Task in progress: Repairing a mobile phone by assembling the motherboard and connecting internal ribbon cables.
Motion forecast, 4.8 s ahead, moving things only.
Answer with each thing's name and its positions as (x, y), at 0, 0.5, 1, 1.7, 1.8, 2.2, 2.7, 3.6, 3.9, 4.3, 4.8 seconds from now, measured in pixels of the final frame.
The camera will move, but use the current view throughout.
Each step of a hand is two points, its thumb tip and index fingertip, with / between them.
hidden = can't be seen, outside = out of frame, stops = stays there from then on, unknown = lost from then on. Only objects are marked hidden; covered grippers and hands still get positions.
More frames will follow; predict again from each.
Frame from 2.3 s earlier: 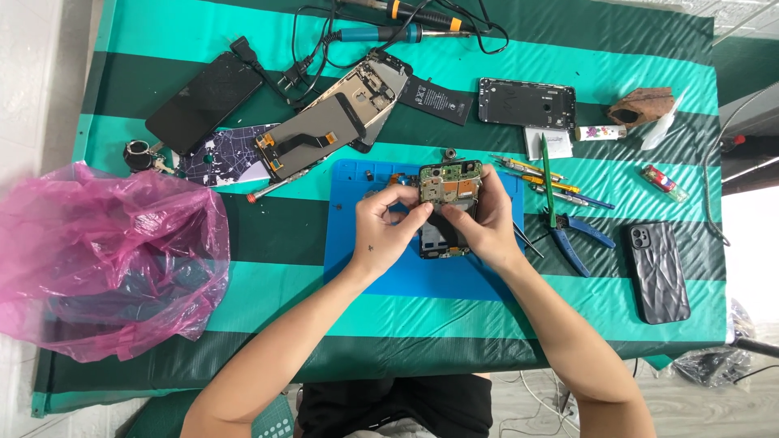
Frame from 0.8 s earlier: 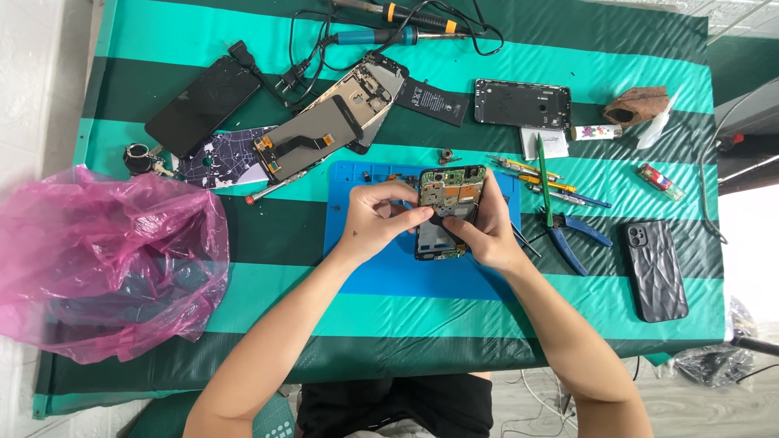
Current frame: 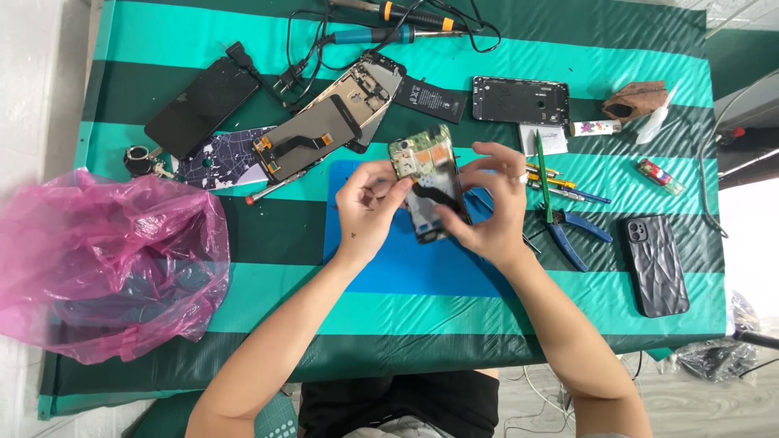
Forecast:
left hand: (406, 182)/(402, 169) (418, 185)/(404, 177) (424, 190)/(410, 183) (424, 189)/(411, 181) (424, 189)/(411, 181) (420, 190)/(407, 182) (413, 189)/(403, 181) (417, 188)/(408, 180) (421, 189)/(410, 182) (415, 186)/(403, 183) (418, 189)/(408, 179)
right hand: (437, 204)/(460, 171) (443, 193)/(445, 193) (437, 202)/(443, 201) (436, 202)/(441, 202) (436, 202)/(442, 202) (431, 204)/(436, 203) (432, 204)/(434, 206) (429, 208)/(436, 208) (433, 205)/(439, 206) (429, 205)/(436, 208) (428, 202)/(430, 203)

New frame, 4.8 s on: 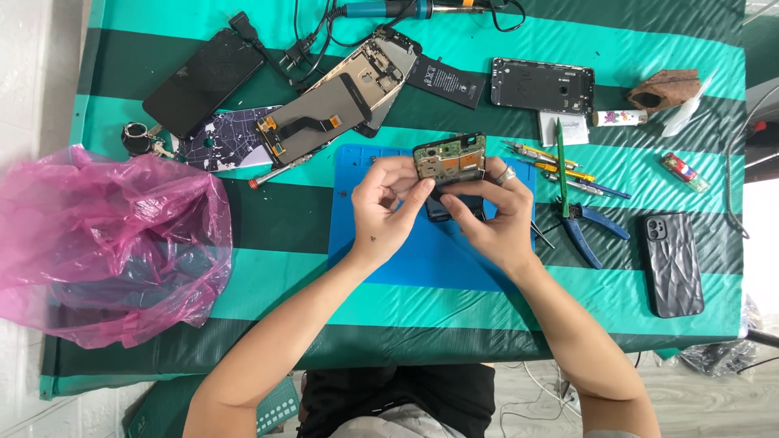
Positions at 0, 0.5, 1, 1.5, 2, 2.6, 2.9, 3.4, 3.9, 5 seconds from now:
opened phone with exposed motherboard: (452, 173) (455, 181) (454, 182) (440, 187) (451, 179) (458, 179) (455, 181) (456, 182) (448, 184) (539, 140)
left hand: (431, 178)/(420, 167) (434, 194)/(422, 186) (440, 195)/(426, 182) (416, 184)/(408, 166) (434, 183)/(423, 161) (448, 192)/(433, 169) (444, 190)/(429, 173) (448, 193)/(431, 176) (424, 182)/(414, 165) (391, 156)/(402, 157)
right hand: (441, 192)/(443, 194) (438, 198)/(444, 198) (434, 204)/(443, 204) (453, 198)/(473, 192) (436, 198)/(444, 194) (441, 195)/(444, 196) (438, 197)/(442, 198) (440, 199)/(444, 200) (453, 193)/(458, 194) (543, 146)/(556, 142)

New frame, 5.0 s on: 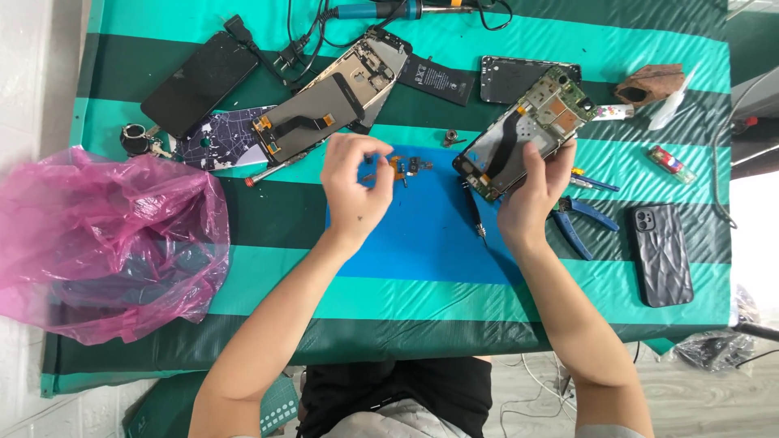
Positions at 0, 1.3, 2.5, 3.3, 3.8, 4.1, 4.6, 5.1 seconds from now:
opened phone with exposed motherboard: (525, 134) (508, 141) (506, 145) (439, 169) (431, 180) (444, 174) stops
small orange ribbon cable: (397, 167) (426, 177) (405, 202) (432, 184) (444, 172) (454, 165) (450, 174) (444, 183)
left hand: (382, 153)/(392, 154) (426, 182)/(405, 153) (409, 197)/(415, 190) (415, 174)/(426, 167) (422, 173)/(427, 159) (424, 182)/(395, 121) (417, 178)/(413, 134) (411, 183)/(417, 142)
right hand: (529, 140)/(541, 136) (515, 146)/(528, 142) (513, 148)/(524, 140) (448, 178)/(471, 148) (432, 180)/(439, 178) (450, 166)/(456, 171) (443, 173)/(452, 176) (439, 183)/(447, 187)

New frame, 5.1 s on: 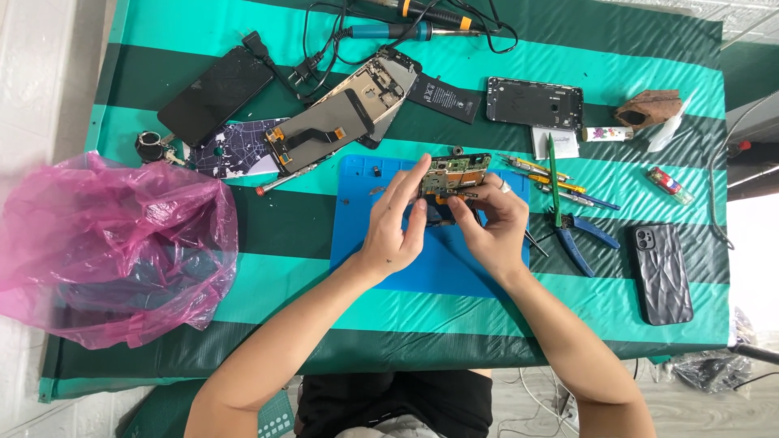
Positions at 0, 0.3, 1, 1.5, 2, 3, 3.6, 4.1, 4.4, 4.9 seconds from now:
opened phone with exposed motherboard: (453, 184) (449, 188) (445, 189) (446, 190) (444, 193) (444, 199) (444, 198) (443, 199) (443, 197) (354, 145)
small orange ribbon cable: (453, 197) (452, 202) (447, 207) (447, 207) (446, 209) (446, 211) (446, 211) (445, 211) (448, 208) hidden
left hand: (421, 196)/(429, 157) (431, 199)/(429, 162) (428, 194)/(426, 164) (428, 196)/(427, 166) (428, 198)/(426, 169) (428, 199)/(424, 169) (428, 199)/(425, 167) (426, 199)/(424, 170) (425, 197)/(422, 165) (336, 142)/(297, 114)
right hand: (448, 197)/(455, 201) (446, 200)/(450, 206) (432, 208)/(444, 211) (432, 212)/(442, 213) (432, 213)/(442, 215) (435, 208)/(445, 216) (435, 209)/(445, 217) (435, 209)/(445, 219) (442, 206)/(454, 216) (457, 187)/(458, 190)

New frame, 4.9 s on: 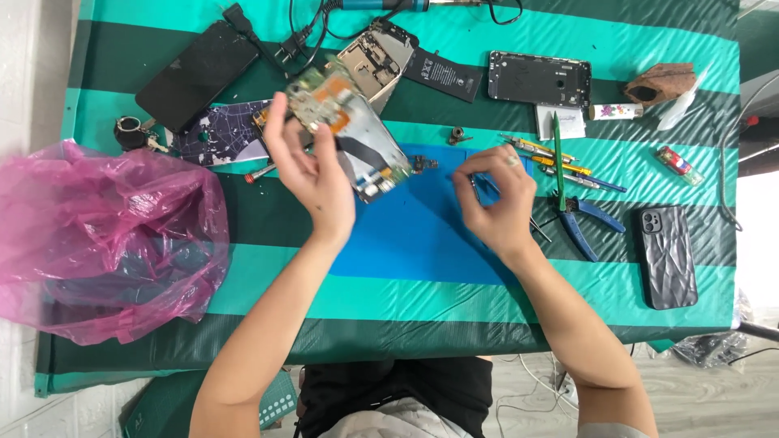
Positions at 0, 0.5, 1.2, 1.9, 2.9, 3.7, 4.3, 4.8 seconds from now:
opened phone with exposed motherboard: (347, 129) (323, 108) (295, 87) (328, 100) (434, 172) (439, 172) (434, 175) (430, 178)
left hand: (328, 126)/(284, 95) (298, 115)/(260, 86) (291, 108)/(251, 78) (322, 117)/(286, 75) (415, 177)/(418, 134) (427, 182)/(428, 150) (423, 181)/(417, 153) (418, 184)/(408, 155)
right hand: (457, 171)/(458, 174) (411, 201)/(398, 188) (435, 167)/(437, 160) (443, 147)/(441, 149) (473, 164)/(473, 163) (451, 181)/(466, 169) (440, 187)/(459, 179) (438, 185)/(453, 178)

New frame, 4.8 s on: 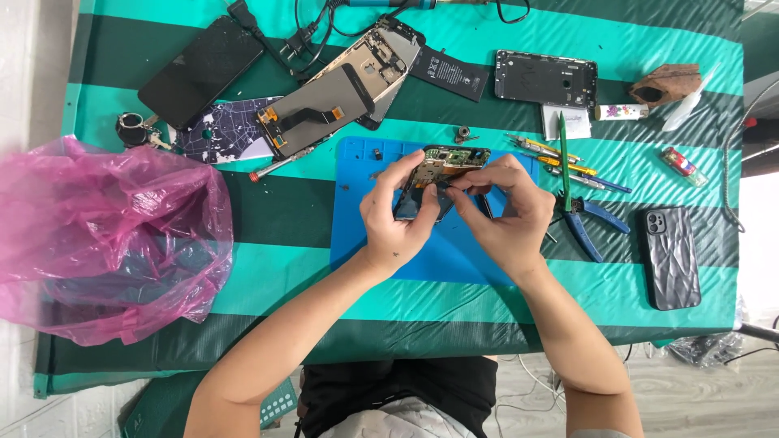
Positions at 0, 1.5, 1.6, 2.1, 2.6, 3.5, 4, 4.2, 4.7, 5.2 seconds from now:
opened phone with exposed motherboard: (441, 178) (443, 179) (444, 177) (440, 177) (435, 170) (432, 168) (432, 172) (433, 176) (424, 178) (371, 139)
left hand: (428, 184)/(420, 155) (430, 188)/(423, 152) (430, 187)/(423, 152) (427, 182)/(418, 147) (428, 171)/(406, 135) (424, 167)/(397, 122) (427, 169)/(401, 124) (423, 169)/(402, 126) (418, 168)/(395, 119) (351, 130)/(313, 101)
right hand: (448, 185)/(465, 178) (446, 187)/(470, 183) (445, 186)/(470, 184) (447, 183)/(470, 182) (456, 172)/(487, 156) (444, 177)/(446, 176) (446, 182)/(447, 186) (450, 176)/(450, 178) (445, 169)/(450, 168) (440, 171)/(436, 162)

